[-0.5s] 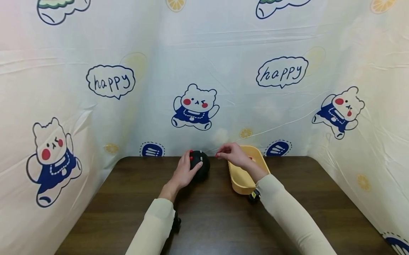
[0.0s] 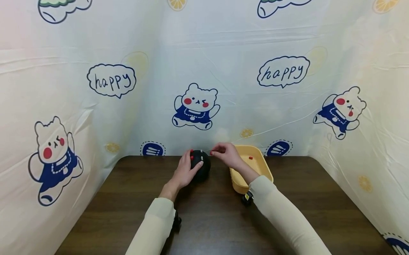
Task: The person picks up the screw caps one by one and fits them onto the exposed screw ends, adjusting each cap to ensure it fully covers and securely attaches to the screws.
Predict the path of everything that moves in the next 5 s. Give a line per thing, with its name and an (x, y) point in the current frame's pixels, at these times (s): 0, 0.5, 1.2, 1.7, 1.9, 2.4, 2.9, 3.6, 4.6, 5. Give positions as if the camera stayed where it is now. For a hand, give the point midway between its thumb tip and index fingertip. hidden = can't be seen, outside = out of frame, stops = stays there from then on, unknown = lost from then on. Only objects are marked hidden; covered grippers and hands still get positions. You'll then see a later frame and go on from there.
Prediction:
small red screw cap: (211, 154) (206, 151) (202, 150) stops
right hand: (205, 152) (200, 150) (196, 148) (195, 150) (196, 150) (199, 152) (205, 152) (224, 153) (240, 155) (242, 157)

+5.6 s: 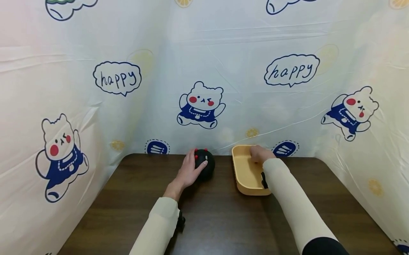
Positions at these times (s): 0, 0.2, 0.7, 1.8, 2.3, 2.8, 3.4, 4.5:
small red screw cap: hidden hidden hidden (238, 163) (233, 159) (222, 155) (212, 156) (207, 157)
right hand: (248, 159) (250, 160) (245, 168) (232, 160) (226, 155) (216, 153) (206, 155) (200, 157)

